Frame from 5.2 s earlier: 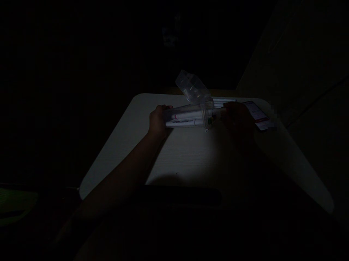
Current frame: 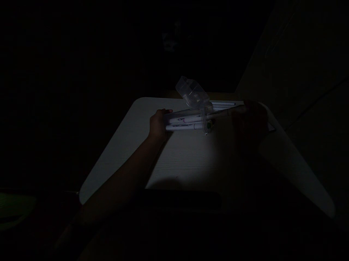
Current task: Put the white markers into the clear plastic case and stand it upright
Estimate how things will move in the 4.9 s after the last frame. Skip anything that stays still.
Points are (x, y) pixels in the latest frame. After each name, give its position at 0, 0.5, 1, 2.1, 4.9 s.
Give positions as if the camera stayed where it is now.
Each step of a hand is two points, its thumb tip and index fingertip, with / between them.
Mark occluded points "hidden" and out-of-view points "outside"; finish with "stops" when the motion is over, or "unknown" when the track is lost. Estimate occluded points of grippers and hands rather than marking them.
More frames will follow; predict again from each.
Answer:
white marker: (223, 111) (223, 111) (223, 111) (224, 111) (208, 119)

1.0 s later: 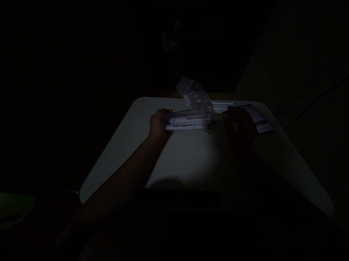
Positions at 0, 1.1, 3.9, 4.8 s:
white marker: (222, 110) (224, 111) (208, 119) hidden
right hand: (226, 117)/(224, 110) (222, 120)/(226, 109) (233, 116)/(232, 107) (226, 119)/(224, 110)

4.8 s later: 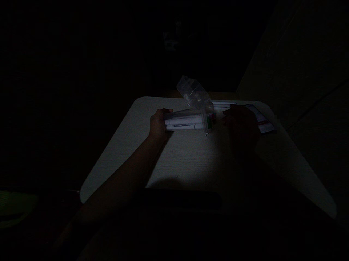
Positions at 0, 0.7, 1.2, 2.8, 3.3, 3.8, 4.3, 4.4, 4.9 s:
white marker: (224, 109) (224, 109) (224, 108) hidden hidden (226, 108) (207, 113) (206, 113) (192, 114)

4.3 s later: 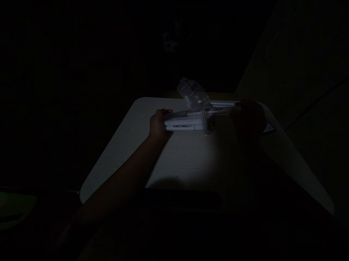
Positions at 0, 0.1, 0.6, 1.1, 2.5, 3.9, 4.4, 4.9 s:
white marker: (206, 113) (205, 113) (192, 115) hidden hidden hidden hidden hidden
white marker: (223, 106) (223, 106) (223, 106) (223, 106) (224, 115) hidden hidden (219, 111)
right hand: (233, 111)/(235, 102) (233, 111)/(235, 103) (229, 113)/(232, 106) (233, 111)/(232, 106) (227, 119)/(225, 115) unknown

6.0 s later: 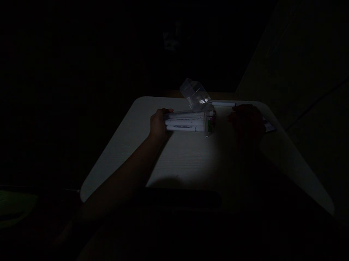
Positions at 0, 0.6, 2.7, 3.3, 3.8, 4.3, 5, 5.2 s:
white marker: (224, 104) (224, 104) hidden hidden (207, 114) (190, 115) hidden hidden
right hand: (230, 115)/(231, 110) (224, 117)/(225, 105) unknown

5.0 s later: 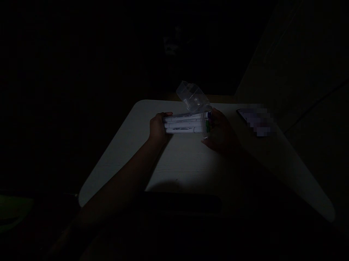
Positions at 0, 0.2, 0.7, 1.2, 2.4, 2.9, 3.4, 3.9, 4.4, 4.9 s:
clear plastic marker case: (189, 123) (190, 123) (198, 121) (205, 115) (211, 118) (213, 118) (212, 115) (209, 113) stops
left hand: (164, 113)/(170, 114) (164, 109)/(171, 114) (175, 108)/(180, 116) (199, 136)/(193, 120) (202, 143)/(203, 130) (202, 143)/(203, 131) (202, 141)/(202, 130) (201, 139)/(202, 127) stops
right hand: (201, 142)/(210, 111) (202, 138)/(210, 111) (206, 137)/(216, 108) (218, 125)/(230, 100) (223, 109)/(232, 77) unknown

